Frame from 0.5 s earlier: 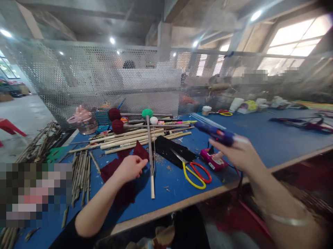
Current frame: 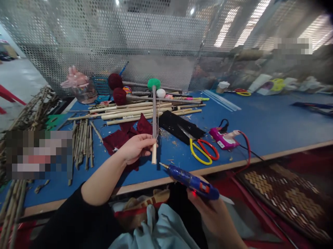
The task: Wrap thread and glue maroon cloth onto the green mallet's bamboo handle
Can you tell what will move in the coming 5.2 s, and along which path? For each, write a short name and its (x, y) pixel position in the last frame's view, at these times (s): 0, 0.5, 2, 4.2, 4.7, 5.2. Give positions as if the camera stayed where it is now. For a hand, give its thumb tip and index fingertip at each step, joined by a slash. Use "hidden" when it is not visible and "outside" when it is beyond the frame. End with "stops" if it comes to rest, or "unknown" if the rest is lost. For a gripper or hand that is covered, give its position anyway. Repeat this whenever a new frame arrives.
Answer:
blue hot glue gun: (191, 182) (190, 188) (178, 189) hidden hidden (148, 129)
left hand: (158, 140)/(157, 143) (150, 132)/(155, 130) (152, 132)/(157, 130) (152, 132)/(155, 135) (152, 132)/(157, 134) (152, 132)/(158, 133)
right hand: (191, 192)/(188, 178) (188, 198)/(188, 177) (179, 193)/(179, 174) unknown

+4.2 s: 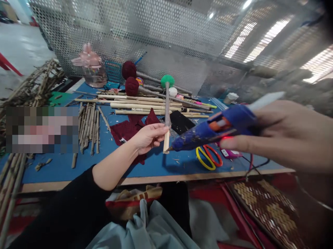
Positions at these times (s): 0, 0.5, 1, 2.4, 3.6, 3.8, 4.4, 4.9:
blue hot glue gun: hidden hidden (199, 124) (178, 173) (204, 118) (215, 121) stops
green-headed mallet with bamboo handle: (167, 114) (167, 114) (168, 115) (167, 110) (169, 113) (160, 105) (165, 115) (176, 119)
small maroon cloth piece: (139, 160) (139, 160) (139, 160) (139, 160) (139, 160) (139, 160) (143, 172) (177, 187)
left hand: (170, 129)/(171, 132) (171, 129)/(172, 131) (170, 129)/(173, 131) (165, 120)/(167, 120) (166, 125)/(169, 123) (156, 117)/(159, 115) (153, 125)/(158, 122) (167, 141)/(175, 138)

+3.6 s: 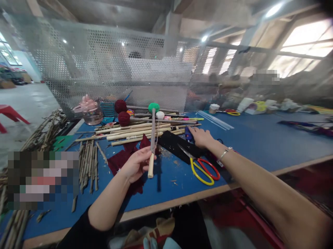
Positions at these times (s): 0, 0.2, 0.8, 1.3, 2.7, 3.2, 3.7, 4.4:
green-headed mallet with bamboo handle: (153, 140) (144, 135) (150, 143) (159, 145) (159, 144) (160, 144) (160, 144) (162, 142)
small maroon cloth piece: (135, 187) (135, 187) (139, 202) (169, 211) (172, 197) (165, 194) (168, 185) (167, 182)
left hand: (152, 151)/(156, 148) (142, 146)/(146, 143) (140, 154)/(146, 149) (155, 165)/(163, 160) (155, 164)/(167, 162) (155, 165)/(167, 162) (156, 166)/(166, 162) (166, 186)/(166, 179)
right hand: (196, 139)/(189, 128) (178, 148)/(174, 141) (147, 192)/(145, 195) (181, 212)/(171, 204) (177, 191)/(175, 191) (167, 202)/(170, 206) (167, 186)/(173, 186) (163, 187)/(170, 185)

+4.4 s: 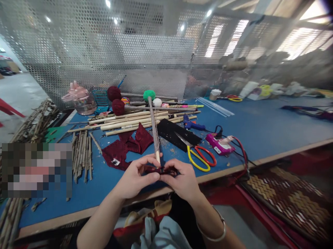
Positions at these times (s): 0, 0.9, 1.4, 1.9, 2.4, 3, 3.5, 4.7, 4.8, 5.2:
blue hot glue gun: (191, 124) (191, 124) (191, 124) (191, 124) (191, 124) (191, 124) (191, 124) (210, 100) (205, 111) (180, 171)
green-headed mallet with bamboo handle: (155, 129) (146, 132) stops
small maroon cloth piece: (161, 171) (163, 170) (159, 172) (156, 174) (154, 174) (147, 179) (146, 181) stops
left hand: (159, 175)/(160, 168) (157, 168)/(148, 167) (158, 170)/(154, 183) (155, 171)/(148, 180) (152, 172)/(145, 171) (140, 170)/(137, 161) (132, 169)/(130, 162) (138, 178)/(143, 170) (142, 180)/(147, 171) (139, 184)/(145, 183)
right hand: (158, 175)/(165, 173) (158, 176)/(166, 175) (156, 175)/(162, 175) (163, 168)/(155, 171) (159, 167)/(151, 169) (157, 177)/(152, 165) (162, 171)/(155, 166) (204, 108)/(210, 102) (203, 119)/(203, 122) (180, 180)/(179, 192)

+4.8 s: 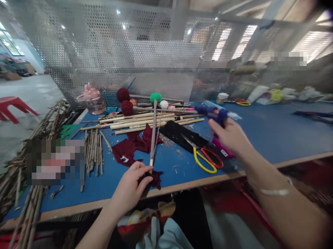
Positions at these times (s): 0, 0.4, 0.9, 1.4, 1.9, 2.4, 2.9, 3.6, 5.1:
blue hot glue gun: (212, 113) (186, 170) (175, 180) (174, 179) (174, 178) (173, 179) (178, 179) (202, 121) (194, 127)
small maroon cloth piece: (153, 180) (154, 179) (151, 181) (151, 180) (151, 180) (151, 180) (151, 180) (153, 178) (148, 174)
left hand: (150, 176)/(154, 168) (147, 180)/(153, 180) (141, 180)/(146, 180) (142, 181)/(147, 181) (142, 181)/(147, 181) (142, 180)/(147, 180) (143, 180)/(146, 180) (142, 180)/(145, 181) (144, 173)/(143, 175)
right hand: (210, 121)/(210, 124) (187, 178)/(185, 190) (181, 187)/(175, 178) (180, 186)/(178, 185) (180, 186)/(177, 180) (180, 187)/(175, 180) (183, 186)/(178, 178) (213, 123)/(203, 117) (154, 177)/(155, 180)

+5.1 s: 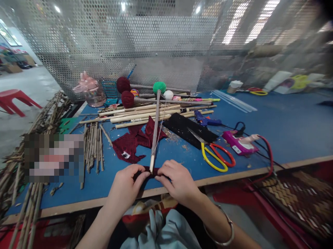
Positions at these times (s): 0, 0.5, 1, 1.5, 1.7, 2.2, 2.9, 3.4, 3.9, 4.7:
small maroon cloth piece: (152, 172) (153, 173) (152, 173) (151, 174) (151, 173) (151, 173) (152, 172) (155, 173) (159, 175) (159, 175)
left hand: (147, 172)/(146, 174) (147, 170)/(144, 175) (146, 168)/(145, 167) (143, 182)/(148, 173) (144, 180)/(149, 172) (143, 181)/(145, 168) (144, 174)/(148, 171) (153, 182)/(148, 162) (141, 178)/(137, 163) (145, 184)/(147, 177)
right hand: (158, 176)/(159, 179) (158, 172)/(161, 176) (157, 172)/(161, 173) (164, 174)/(156, 173) (162, 175)/(154, 174) (159, 177)/(155, 176) (155, 182)/(149, 178) (164, 178)/(155, 178) (177, 171)/(179, 167) (159, 137)/(150, 136)

